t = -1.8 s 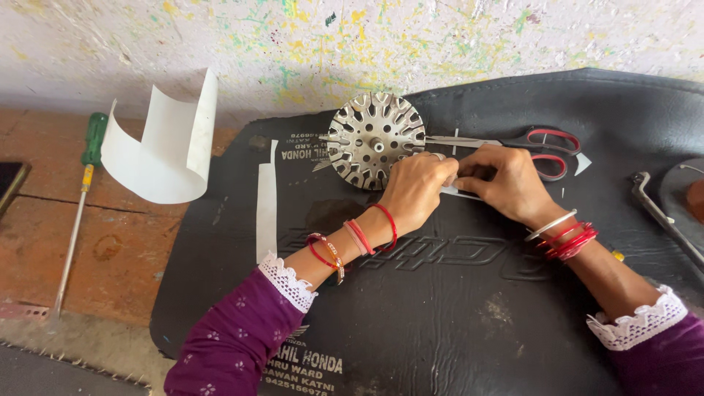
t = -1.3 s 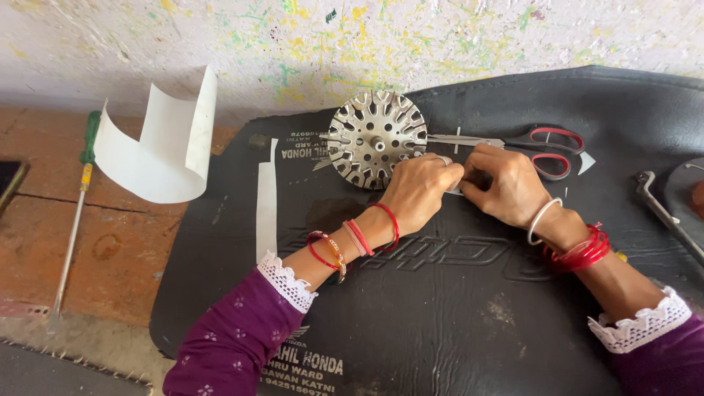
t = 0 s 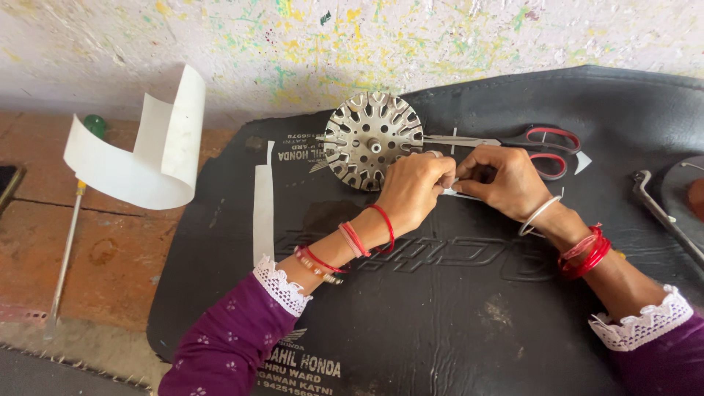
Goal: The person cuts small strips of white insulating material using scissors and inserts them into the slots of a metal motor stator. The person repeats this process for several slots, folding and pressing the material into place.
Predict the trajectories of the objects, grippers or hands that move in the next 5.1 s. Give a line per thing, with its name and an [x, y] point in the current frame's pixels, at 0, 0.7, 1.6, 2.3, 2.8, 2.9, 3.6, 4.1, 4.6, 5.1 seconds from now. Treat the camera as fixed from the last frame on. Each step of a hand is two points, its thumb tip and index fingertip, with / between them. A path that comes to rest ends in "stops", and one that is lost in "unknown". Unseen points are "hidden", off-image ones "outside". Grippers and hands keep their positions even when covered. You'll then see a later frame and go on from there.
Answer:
small folded white insulation piece: [450, 190] [457, 193] [459, 187] [449, 182] [473, 160] [473, 162] [469, 169] [460, 167] stops
left hand: [442, 185]/[442, 183] [442, 184]/[445, 187] [438, 186]/[447, 178] [440, 169]/[440, 164] [457, 183]/[460, 160] [459, 179]/[460, 159] [458, 181]/[458, 170] [454, 175]/[450, 168] [458, 171]/[451, 171] [448, 161]/[431, 172]
right hand: [457, 186]/[464, 177] [466, 185]/[464, 178] [467, 182]/[464, 171] [457, 195]/[458, 174] [475, 172]/[481, 151] [474, 172]/[479, 153] [472, 177]/[475, 159] [470, 177]/[468, 167] [471, 180]/[472, 180] [468, 182]/[469, 155]

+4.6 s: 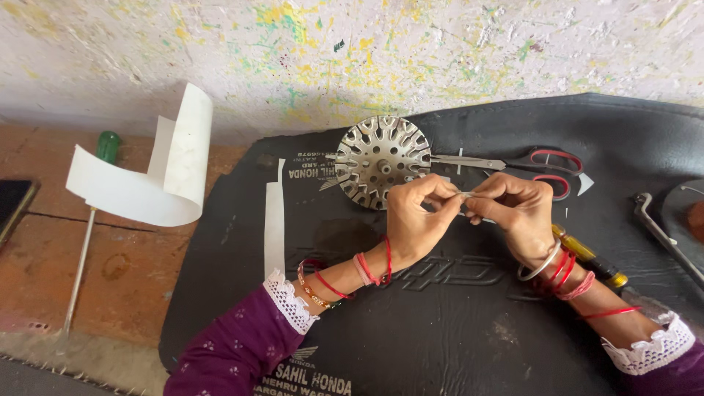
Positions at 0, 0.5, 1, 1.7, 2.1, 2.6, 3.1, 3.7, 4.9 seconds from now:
round slotted metal motor stator: [383, 162] [383, 162] [383, 162] [383, 162] [386, 164] [381, 174] [384, 179] stops
left hand: [461, 196]/[454, 196] [452, 186]/[435, 197] [456, 197]/[449, 192] [398, 91]/[390, 96] [397, 93]/[408, 127] [408, 129]/[409, 145] [422, 171]/[422, 157] [424, 173]/[418, 155] [410, 167]/[408, 153]
right hand: [473, 203]/[475, 204] [471, 205]/[472, 179] [474, 195]/[471, 189] [468, 195]/[468, 191] [470, 193]/[468, 190] [469, 194]/[468, 192] stops

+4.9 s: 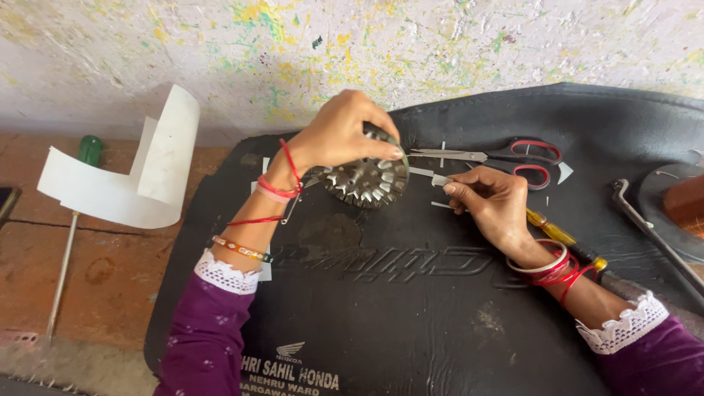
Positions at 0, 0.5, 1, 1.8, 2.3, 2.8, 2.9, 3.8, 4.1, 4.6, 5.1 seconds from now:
round slotted metal motor stator: [366, 169] [408, 149] [405, 154] [412, 156] stops
small folded white insulation piece: [441, 180] [472, 156] [439, 139] [431, 133] [430, 131] [438, 135] [440, 135] [429, 129] [427, 128] [432, 133] [426, 136]
left hand: [396, 155]/[393, 142] [415, 116]/[410, 113] [404, 106]/[406, 112] [419, 112]/[431, 115] [424, 111]/[433, 114] [424, 113]/[433, 117] [426, 113]/[435, 116] [426, 115]/[435, 117] [423, 113]/[433, 116] [419, 109]/[425, 113] [421, 114]/[426, 120]
right hand: [450, 184]/[450, 182] [482, 161]/[481, 163] [451, 144]/[450, 141] [440, 129]/[442, 133] [436, 129]/[444, 137] [436, 131]/[445, 132] [436, 130]/[446, 132] [433, 131]/[442, 133] [432, 132]/[439, 129] [426, 139]/[446, 122] [436, 137]/[436, 135]

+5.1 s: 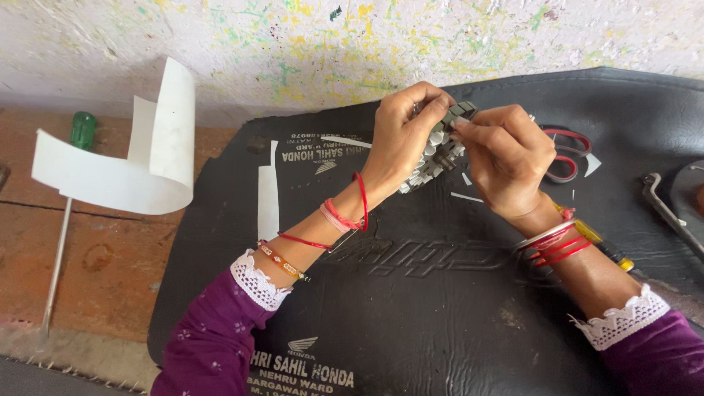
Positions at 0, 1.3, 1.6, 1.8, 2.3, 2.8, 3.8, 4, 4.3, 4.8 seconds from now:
left hand: [444, 101]/[449, 108] [443, 100]/[452, 112] [441, 100]/[439, 107] [438, 106]/[444, 111] [428, 107]/[441, 103] [430, 107]/[438, 108] [433, 92]/[426, 111] [435, 103]/[413, 135] [435, 101]/[413, 128] [435, 105]/[404, 127]
right hand: [460, 126]/[462, 125] [468, 125]/[462, 122] [462, 126]/[465, 123] [470, 123]/[463, 124] [465, 121]/[459, 122] [455, 129]/[472, 102] [457, 124]/[464, 112] stops

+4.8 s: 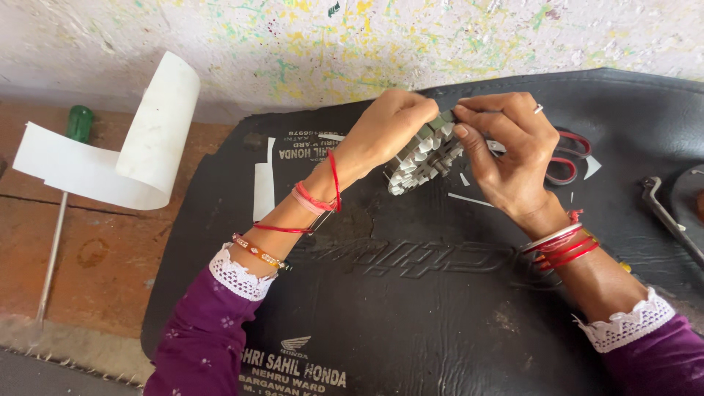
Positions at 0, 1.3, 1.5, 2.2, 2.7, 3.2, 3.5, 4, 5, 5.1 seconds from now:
round slotted metal motor stator: [427, 153] [425, 152] [427, 151] [441, 147] [441, 143] [442, 145] [442, 146] [449, 144] [435, 135] [436, 135]
left hand: [434, 106]/[403, 128] [441, 130]/[435, 117] [434, 130]/[438, 109] [434, 124]/[444, 108] [445, 126]/[448, 108] [438, 130]/[450, 106] [442, 126]/[447, 107] [448, 126]/[449, 104] [409, 91]/[431, 79] [411, 93]/[429, 83]
right hand: [455, 125]/[460, 115] [462, 123]/[461, 99] [455, 133]/[458, 101] [460, 148]/[468, 115] [460, 126]/[470, 114] [458, 138]/[471, 91] [458, 132]/[461, 104] [458, 129]/[460, 113] [486, 109]/[470, 110] [485, 108]/[468, 110]

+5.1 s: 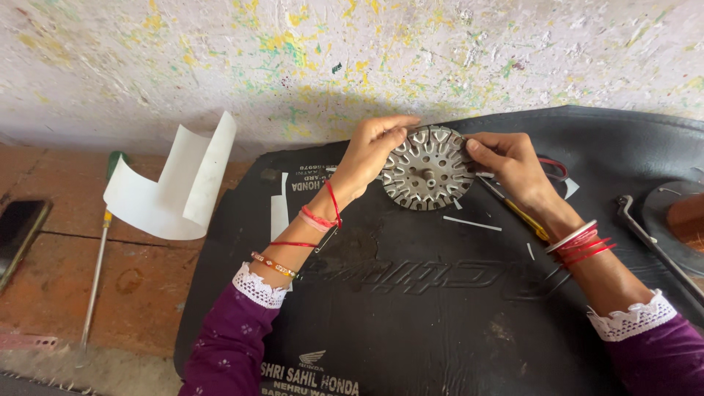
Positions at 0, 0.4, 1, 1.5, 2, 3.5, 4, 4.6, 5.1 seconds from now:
left hand: [404, 134]/[419, 125] [418, 139]/[423, 132] [425, 149]/[429, 136] [424, 146]/[429, 138] [435, 157]/[434, 145] [412, 141]/[417, 133] [357, 147]/[366, 132] [281, 194]/[282, 178] [274, 219]/[267, 196]
right hand: [470, 145]/[455, 146] [466, 137]/[456, 125] [439, 146]/[447, 133] [446, 159]/[440, 129] [441, 166]/[437, 142] [458, 139]/[447, 127] [492, 132]/[493, 137] [506, 207]/[506, 197] [528, 257]/[550, 242]

